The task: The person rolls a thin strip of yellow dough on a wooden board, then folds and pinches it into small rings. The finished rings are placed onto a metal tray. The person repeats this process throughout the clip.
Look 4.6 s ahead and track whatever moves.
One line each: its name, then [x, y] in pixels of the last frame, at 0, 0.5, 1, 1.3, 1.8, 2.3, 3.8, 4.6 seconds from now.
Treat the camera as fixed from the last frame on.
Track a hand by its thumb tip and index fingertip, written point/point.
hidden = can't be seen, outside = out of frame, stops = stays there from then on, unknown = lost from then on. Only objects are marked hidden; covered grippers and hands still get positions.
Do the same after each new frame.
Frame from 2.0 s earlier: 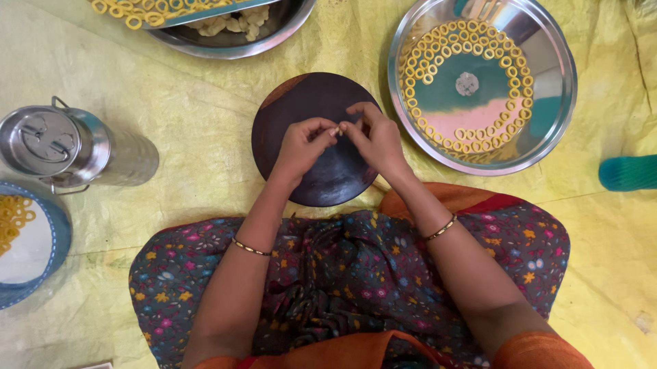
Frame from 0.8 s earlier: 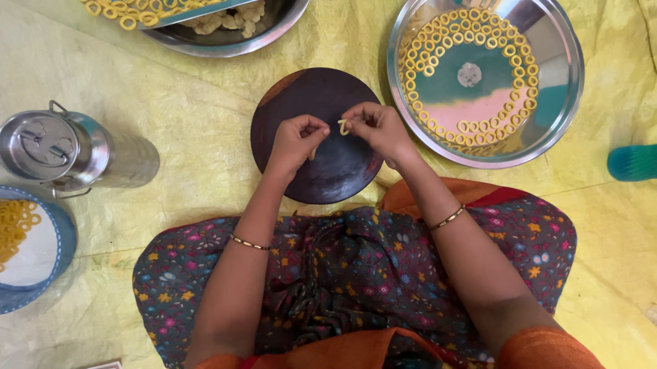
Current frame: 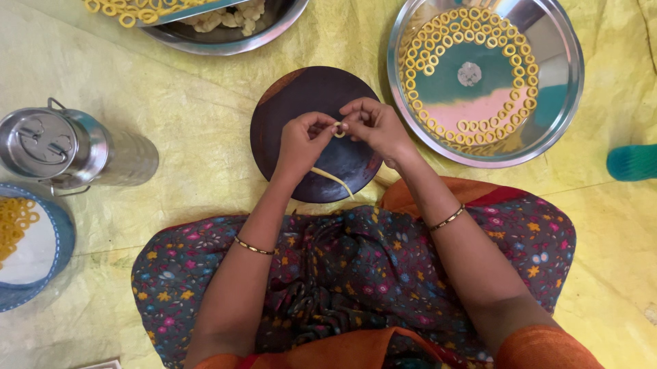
small yellow dough ring: [339, 129] [342, 128] [339, 131] [338, 137] [329, 128] [322, 128] [318, 140] [322, 119]
left hand: [334, 128]/[335, 125] [336, 133]/[337, 130] [327, 125]/[337, 133] [330, 128]/[334, 134] [318, 121]/[326, 128] [321, 140]/[324, 122] [310, 133]/[317, 138] [318, 144]/[319, 117]
right hand: [345, 126]/[342, 114] [345, 124]/[343, 111] [343, 125]/[339, 112] [339, 128]/[335, 112] [343, 117]/[342, 107] [342, 117]/[340, 108] [337, 119]/[334, 112] [330, 119]/[331, 112]

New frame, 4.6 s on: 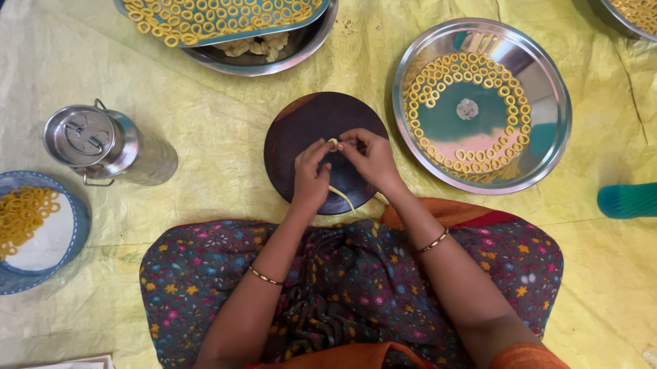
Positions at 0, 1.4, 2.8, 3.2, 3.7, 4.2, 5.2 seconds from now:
small yellow dough ring: [334, 145] [340, 150] [340, 150] [343, 155] [328, 154] stops
left hand: [327, 168]/[331, 144] [322, 156]/[321, 141] [322, 155]/[321, 145] [322, 155]/[321, 145] [328, 156]/[326, 154] [329, 161]/[330, 162] [328, 158]/[333, 153]
right hand: [341, 146]/[342, 140] [351, 147]/[350, 139] [348, 146]/[345, 132] [346, 155]/[344, 148] [332, 155]/[333, 146] [335, 160]/[332, 154] [337, 145]/[333, 137]

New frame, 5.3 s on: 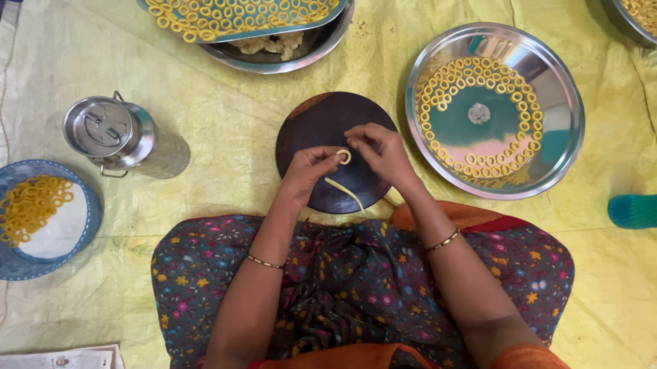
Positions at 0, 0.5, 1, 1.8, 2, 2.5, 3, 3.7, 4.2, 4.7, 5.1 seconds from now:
small yellow dough ring: [344, 157] [336, 150] [341, 156] [337, 153] [339, 151] [334, 153] [333, 146] [337, 156] stops
left hand: [338, 158]/[344, 153] [333, 153]/[339, 150] [336, 153]/[342, 153] [336, 155]/[340, 154] [337, 158]/[341, 152] [334, 153]/[340, 151] [330, 151]/[329, 143] [333, 152]/[329, 141] [335, 155]/[337, 157] stops
right hand: [354, 143]/[349, 135] [353, 142]/[350, 136] [351, 143]/[348, 136] [349, 143]/[346, 139] [354, 146]/[341, 137] [356, 155]/[335, 144] [346, 145]/[339, 142] [344, 152]/[340, 151] [343, 153]/[340, 144] stops

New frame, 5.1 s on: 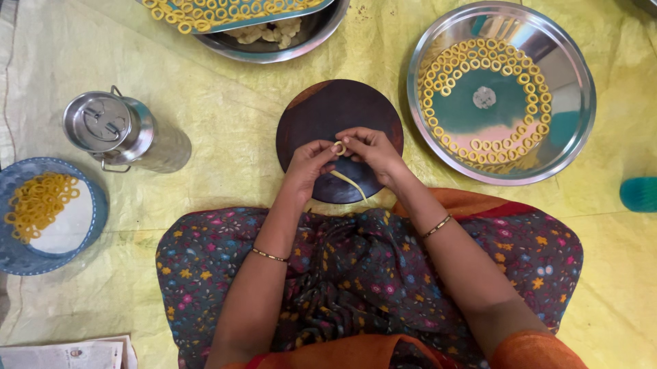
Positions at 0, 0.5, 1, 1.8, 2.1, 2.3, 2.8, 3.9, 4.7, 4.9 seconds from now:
small yellow dough ring: [339, 149] [339, 153] [339, 151] [337, 158] [338, 153] [340, 148] [334, 145] [335, 148] [334, 139] [325, 147]
left hand: [336, 147]/[338, 148] [338, 151]/[339, 154] [334, 148]/[338, 151] [335, 145]/[340, 155] [333, 146]/[339, 152] [337, 150]/[340, 151] [327, 142]/[332, 145] [329, 141]/[338, 150] [329, 146]/[333, 147] [330, 150]/[324, 146]
right hand: [344, 140]/[338, 138] [343, 142]/[337, 146] [349, 136]/[339, 143] [341, 154]/[338, 148] [353, 136]/[350, 130] [353, 135]/[349, 130] [348, 137]/[343, 134] [348, 146]/[336, 142] [346, 140]/[342, 133] [347, 141]/[343, 135]

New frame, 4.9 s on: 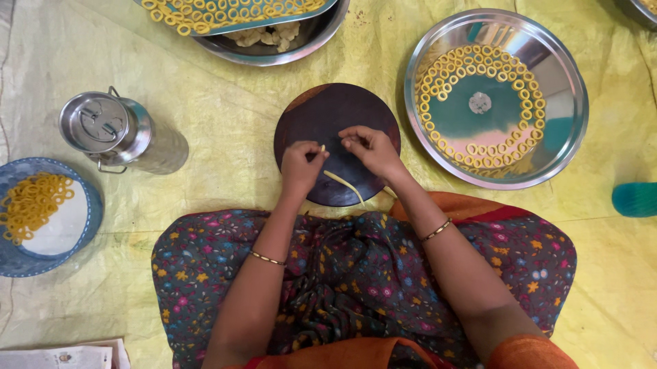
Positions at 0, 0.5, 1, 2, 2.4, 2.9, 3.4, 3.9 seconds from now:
small yellow dough ring: [323, 149] [329, 158] [336, 170] [447, 99] [452, 103] [450, 103] [450, 110] [441, 111]
left hand: [328, 152]/[322, 148] [330, 151]/[328, 160] [319, 154]/[315, 152] stops
right hand: [345, 143]/[341, 137] [346, 143]/[341, 138] [344, 164]/[336, 155] [452, 99]/[456, 94] [458, 104]/[458, 106] [443, 104]/[443, 102] [443, 108]/[443, 107] [445, 113]/[438, 107]

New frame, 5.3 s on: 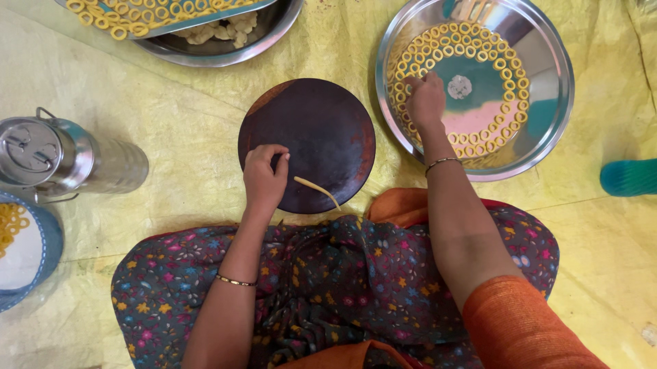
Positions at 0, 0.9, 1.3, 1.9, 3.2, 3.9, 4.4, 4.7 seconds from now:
small yellow dough ring: [410, 88] [411, 89] [413, 87] [415, 89] hidden [429, 63] [384, 129] [383, 118]
thin yellow dough strip: [319, 188] [319, 188] [319, 188] [319, 186] [315, 181] [321, 164] [306, 160] [302, 162]
left hand: [285, 154]/[285, 153] [285, 155]/[284, 152] [303, 180]/[304, 165] [297, 186]/[301, 172] [298, 175]/[298, 168] [314, 166]/[314, 161] [290, 156]/[273, 139] [348, 170]/[338, 129]
right hand: [414, 94]/[404, 82] [416, 94]/[410, 89] [415, 95]/[412, 86] [420, 92]/[416, 85] [419, 99]/[413, 87] [422, 67]/[423, 53] [374, 134]/[374, 120] [372, 117]/[371, 109]

